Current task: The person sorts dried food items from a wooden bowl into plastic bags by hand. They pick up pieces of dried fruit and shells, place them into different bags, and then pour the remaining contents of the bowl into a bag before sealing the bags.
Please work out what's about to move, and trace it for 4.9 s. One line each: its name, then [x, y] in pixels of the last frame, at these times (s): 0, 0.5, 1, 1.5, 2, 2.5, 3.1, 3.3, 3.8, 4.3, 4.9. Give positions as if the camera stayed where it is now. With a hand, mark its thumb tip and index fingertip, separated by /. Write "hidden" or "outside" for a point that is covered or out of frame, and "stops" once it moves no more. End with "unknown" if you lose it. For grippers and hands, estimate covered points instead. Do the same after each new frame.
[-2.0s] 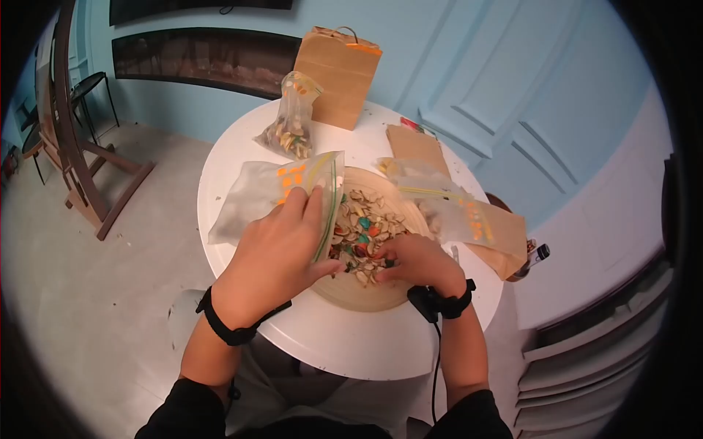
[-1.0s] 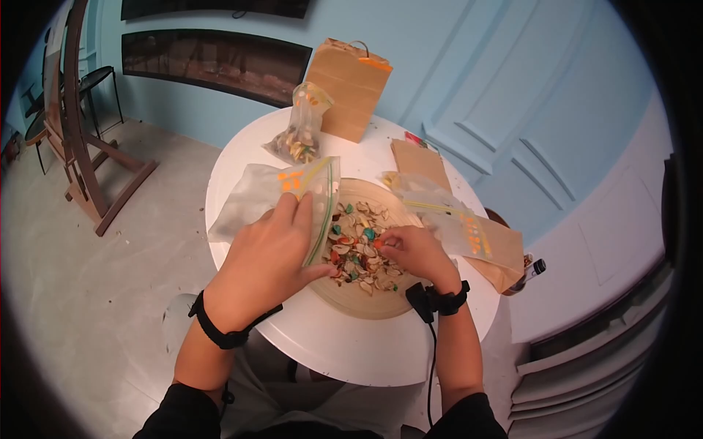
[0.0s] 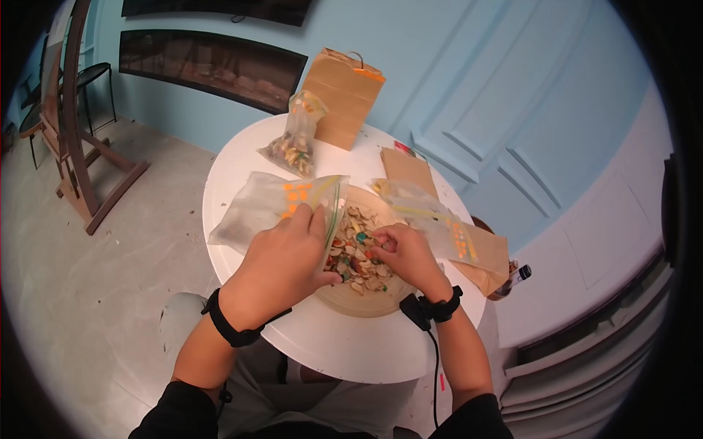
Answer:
lightly filled zip bag with orange dots: [275, 209] [279, 208] [270, 203] [267, 203] [265, 206] [261, 206] [265, 207] [268, 212] [272, 211] [263, 197] [299, 192]
left hand: [333, 281]/[321, 207] [336, 282]/[325, 209] [325, 277]/[310, 200] [320, 278]/[302, 200] [321, 277]/[308, 206] [317, 277]/[303, 204] [321, 279]/[308, 207] [327, 285]/[318, 213] [325, 283]/[311, 210] [305, 266]/[286, 190] [318, 267]/[306, 191]
right hand: [371, 250]/[376, 239] [339, 244]/[342, 222] [376, 268]/[382, 253] [371, 263]/[368, 249] [361, 237]/[361, 230] [376, 258]/[379, 254] [394, 279]/[392, 272] [396, 267]/[395, 258] [350, 229]/[348, 220] [349, 253]/[350, 248] [358, 252]/[354, 244]

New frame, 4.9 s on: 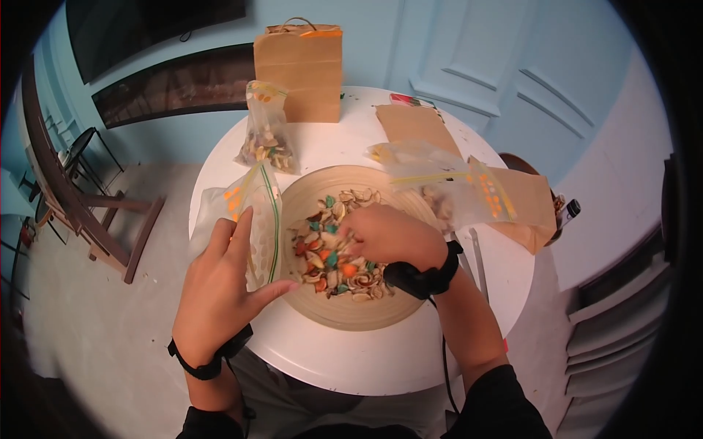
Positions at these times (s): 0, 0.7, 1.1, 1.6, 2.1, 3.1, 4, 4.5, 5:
lightly filled zip bag with orange dots: [238, 214] [236, 212] [235, 214] [234, 213] [233, 215] [230, 217] [320, 91] [395, 137] [394, 150]
left hand: [289, 291]/[247, 209] [286, 294]/[239, 212] [282, 297]/[239, 216] [283, 297]/[239, 216] [284, 295]/[239, 220] [275, 297]/[233, 218] [350, 99]/[337, 51] [394, 144]/[401, 124] [293, 99]/[290, 84]
right hand: [353, 248]/[347, 239] [352, 263]/[350, 246] [369, 233]/[362, 220] [367, 225]/[359, 214] [391, 232]/[388, 215] [372, 237]/[365, 224] [351, 249]/[361, 236] [359, 245]/[355, 241] [346, 261]/[345, 259]

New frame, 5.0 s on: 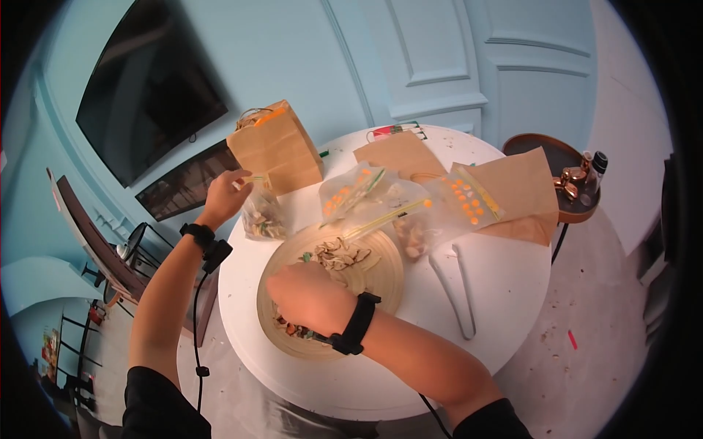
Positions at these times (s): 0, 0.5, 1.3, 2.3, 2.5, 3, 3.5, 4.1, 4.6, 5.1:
lightly filled zip bag with orange dots: [354, 193] [354, 193] [354, 193] [361, 176] [365, 177] [347, 193] stops
zip bag with orange dots and brown dried pieces: [444, 211] [444, 211] [444, 211] [444, 211] [444, 211] [449, 210] [430, 180] [303, 131] [212, 210] [178, 276]
left hand: [251, 187]/[248, 175] [275, 225]/[276, 218] [313, 284]/[316, 257] [343, 167]/[335, 168] [351, 171]/[348, 162] [427, 244]/[408, 237] [404, 187]/[406, 195] [282, 209]/[292, 185] [200, 269]/[219, 249] [154, 292]/[162, 281]
right hand: [290, 304]/[291, 303] [301, 272]/[301, 270] [292, 285]/[284, 273] [247, 259]/[245, 256] [246, 255]/[245, 252] [245, 238]/[252, 234] [241, 241]/[251, 237] [238, 191]/[250, 198] [232, 243]/[243, 217] [246, 279]/[254, 254]

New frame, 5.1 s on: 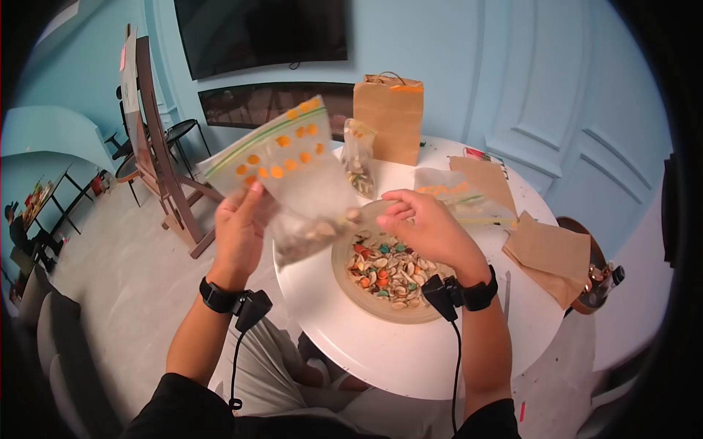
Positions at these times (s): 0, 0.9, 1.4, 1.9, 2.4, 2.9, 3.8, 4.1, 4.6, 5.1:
zip bag with orange dots and brown dried pieces: [288, 181] [331, 255] [339, 242] [319, 233] [314, 238] [314, 241] [313, 243] [313, 243] [308, 233] [314, 240]
left hand: [256, 184]/[267, 177] [343, 278]/[346, 269] [314, 243]/[309, 241] [311, 242]/[320, 235] [312, 250]/[320, 241] [325, 250]/[329, 241] [319, 254]/[327, 244] [322, 256]/[330, 244] [314, 243]/[318, 225] [330, 250]/[335, 232]
right hand: [382, 217]/[388, 198] [368, 250]/[378, 259] [381, 250]/[388, 255] [390, 260]/[391, 253] [384, 269]/[382, 257] [395, 236]/[386, 227] [394, 247]/[396, 242] [376, 230]/[380, 228] [368, 269]/[371, 261] [365, 235]/[365, 237]

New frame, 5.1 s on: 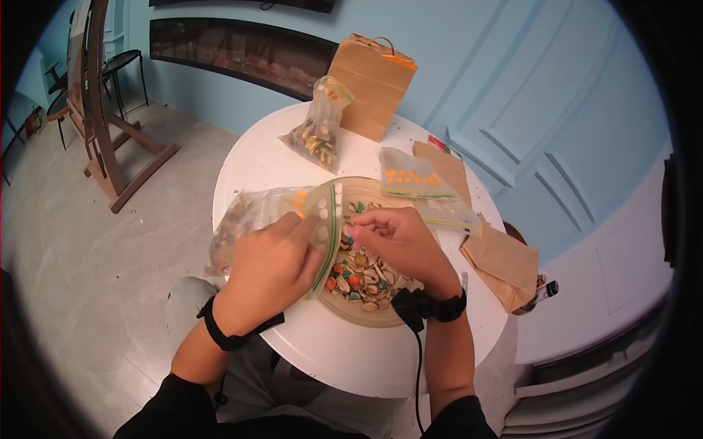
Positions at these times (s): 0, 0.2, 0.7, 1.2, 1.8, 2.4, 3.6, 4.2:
zip bag with orange dots and brown dried pieces: [277, 224] [276, 221] [274, 220] [275, 226] [253, 214] [251, 218] [246, 211] [237, 210]
left hand: [306, 246]/[314, 222] [302, 242]/[306, 214] [296, 242]/[304, 212] [315, 251]/[322, 222] [283, 224]/[294, 197] [302, 234]/[304, 214] [281, 232]/[290, 196] [266, 227]/[273, 193]
right hand: [352, 231]/[347, 230] [344, 234]/[342, 231] [359, 256]/[355, 246] [345, 233]/[337, 223] [335, 255]/[334, 245] [314, 224]/[318, 221] [316, 200]/[315, 194] [345, 229]/[345, 220]

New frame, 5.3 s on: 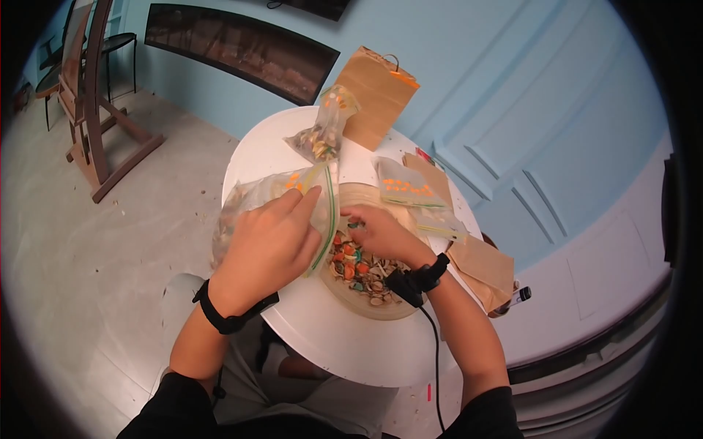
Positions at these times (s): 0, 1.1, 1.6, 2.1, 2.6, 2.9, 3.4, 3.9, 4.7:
zip bag with orange dots and brown dried pieces: [275, 210] [274, 214] [280, 213] [271, 210] [277, 213] [280, 215] [288, 222] [284, 217] [279, 218]
left hand: [305, 229]/[318, 192] [309, 232]/[321, 197] [326, 237]/[330, 204] [308, 227]/[313, 192] unknown
right hand: [349, 230]/[338, 214] [380, 230]/[371, 220] [379, 218]/[367, 213] [346, 242]/[343, 234] [363, 249]/[360, 243] [382, 239]/[377, 233] [357, 238]/[347, 229] [347, 265]/[347, 254] [376, 231]/[366, 220]

